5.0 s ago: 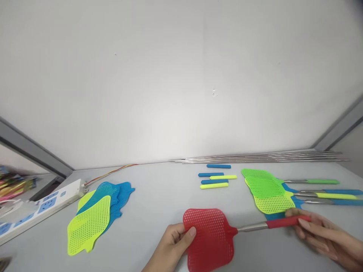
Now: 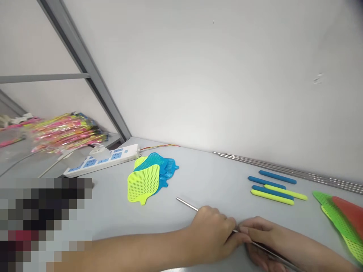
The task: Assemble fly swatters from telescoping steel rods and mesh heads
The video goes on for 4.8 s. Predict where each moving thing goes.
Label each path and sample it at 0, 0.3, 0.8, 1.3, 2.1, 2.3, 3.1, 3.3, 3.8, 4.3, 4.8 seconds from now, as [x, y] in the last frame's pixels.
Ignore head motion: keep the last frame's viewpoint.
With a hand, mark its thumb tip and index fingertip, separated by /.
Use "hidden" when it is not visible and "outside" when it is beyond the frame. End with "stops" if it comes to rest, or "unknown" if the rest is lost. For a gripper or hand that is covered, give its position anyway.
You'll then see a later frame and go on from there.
telescoping steel rod: [250, 241] [251, 239] [251, 243] [249, 243] [247, 230] [247, 232] [246, 225] [246, 227] [245, 228] [246, 228] [250, 224]
left hand: [246, 241]/[229, 237] [252, 244]/[218, 220] [250, 248]/[220, 231] [238, 242]/[232, 234] [236, 223]/[209, 224] [239, 225]/[214, 228] [234, 218]/[208, 211] [235, 219]/[208, 216] [235, 221]/[211, 223] [235, 224]/[211, 219] [236, 219]/[212, 208]
right hand: [240, 226]/[246, 245] [244, 231]/[247, 249] [244, 239]/[255, 254] [243, 239]/[252, 254] [241, 223]/[243, 243] [241, 225]/[243, 243] [241, 218]/[242, 236] [240, 220]/[242, 237] [241, 222]/[244, 240] [242, 222]/[244, 239] [249, 218]/[247, 233]

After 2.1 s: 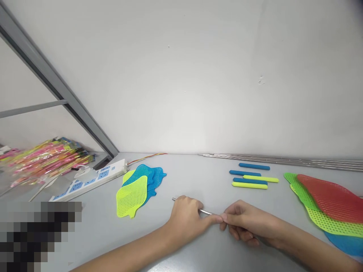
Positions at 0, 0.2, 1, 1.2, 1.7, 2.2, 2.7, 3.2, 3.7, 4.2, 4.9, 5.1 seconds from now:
left hand: [219, 217]/[198, 223] [221, 218]/[203, 226] [217, 213]/[195, 211] [217, 213]/[196, 216] [218, 215]/[199, 222] [219, 218]/[200, 218] [218, 213]/[199, 207] [217, 212]/[202, 212] [221, 219]/[202, 217] [220, 218]/[204, 219] stops
right hand: [221, 215]/[225, 233] [221, 217]/[225, 233] [220, 211]/[223, 227] [220, 212]/[223, 228] [221, 214]/[225, 230] [221, 215]/[225, 229] [226, 209]/[228, 223] [224, 209]/[227, 225] [223, 213]/[227, 224] [223, 211]/[226, 222] [223, 215]/[225, 224] [224, 217]/[223, 222]

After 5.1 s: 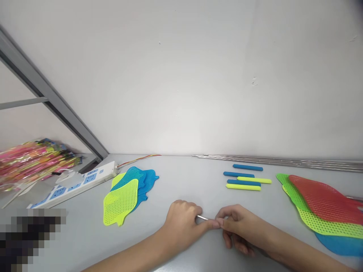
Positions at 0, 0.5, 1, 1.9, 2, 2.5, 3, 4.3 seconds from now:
left hand: [214, 220]/[195, 225] [213, 224]/[197, 230] [213, 224]/[200, 232] [215, 222]/[197, 226] [215, 222]/[197, 226] [213, 222]/[200, 228] [209, 222]/[202, 229] [212, 216]/[199, 219]
right hand: [218, 221]/[217, 227] [216, 221]/[217, 227] [216, 221]/[217, 228] [225, 224]/[228, 241] [227, 225]/[231, 245] [222, 224]/[228, 239] [220, 223]/[227, 238] [221, 215]/[227, 235]

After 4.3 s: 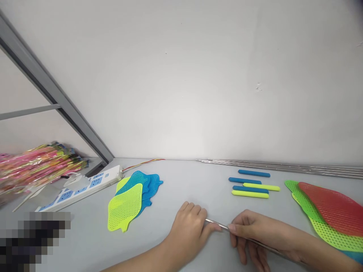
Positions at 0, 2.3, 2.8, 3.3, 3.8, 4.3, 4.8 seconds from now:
telescoping steel rod: [233, 230] [240, 232] [239, 234] [239, 241] [240, 258] [237, 253] [237, 253]
right hand: [227, 224]/[235, 246] [231, 229]/[233, 246] [232, 230]/[232, 246] [233, 239]/[236, 260] [234, 256]/outside [232, 250]/outside [232, 250]/outside

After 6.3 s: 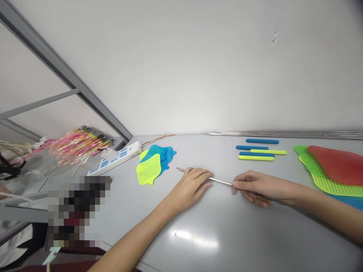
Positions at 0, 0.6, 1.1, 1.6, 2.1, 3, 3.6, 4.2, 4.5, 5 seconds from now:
telescoping steel rod: [238, 186] [237, 193] [237, 188] [236, 190] [237, 190] [244, 179] [245, 184] [245, 185] [244, 179] [243, 180]
left hand: [212, 186]/[217, 177] [230, 201]/[211, 192] [234, 190]/[212, 191] [233, 190]/[213, 195] [233, 191]/[218, 197] [222, 176]/[204, 180] [218, 177]/[203, 183] [218, 178]/[206, 183] [218, 174]/[203, 175] [218, 173]/[202, 178]
right hand: [234, 184]/[235, 196] [233, 190]/[237, 203] [231, 185]/[236, 199] [232, 186]/[237, 201] [230, 185]/[239, 200] [242, 178]/[250, 191] [246, 181]/[260, 191] [244, 181]/[259, 192] [244, 175]/[257, 188] [243, 176]/[256, 188]

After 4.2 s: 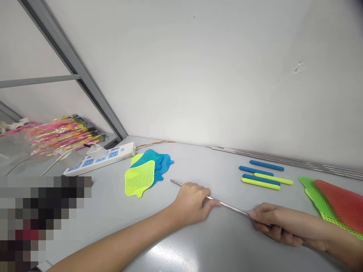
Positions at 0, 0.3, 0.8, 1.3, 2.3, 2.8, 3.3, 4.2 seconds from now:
telescoping steel rod: [250, 215] [250, 208] [248, 208] [249, 209] [248, 207] [249, 209] [249, 208] [254, 208]
left hand: [219, 201]/[204, 204] [220, 197]/[202, 194] [220, 195]/[200, 197] [215, 195]/[206, 201] [218, 194]/[199, 194] [218, 197]/[202, 199] [221, 199]/[204, 199] [218, 195]/[200, 199]
right hand: [250, 210]/[265, 227] [250, 204]/[264, 221] [249, 204]/[262, 220] [247, 205]/[263, 222] [248, 203]/[260, 220] [249, 206]/[262, 222] [250, 206]/[264, 223] [250, 203]/[265, 224]

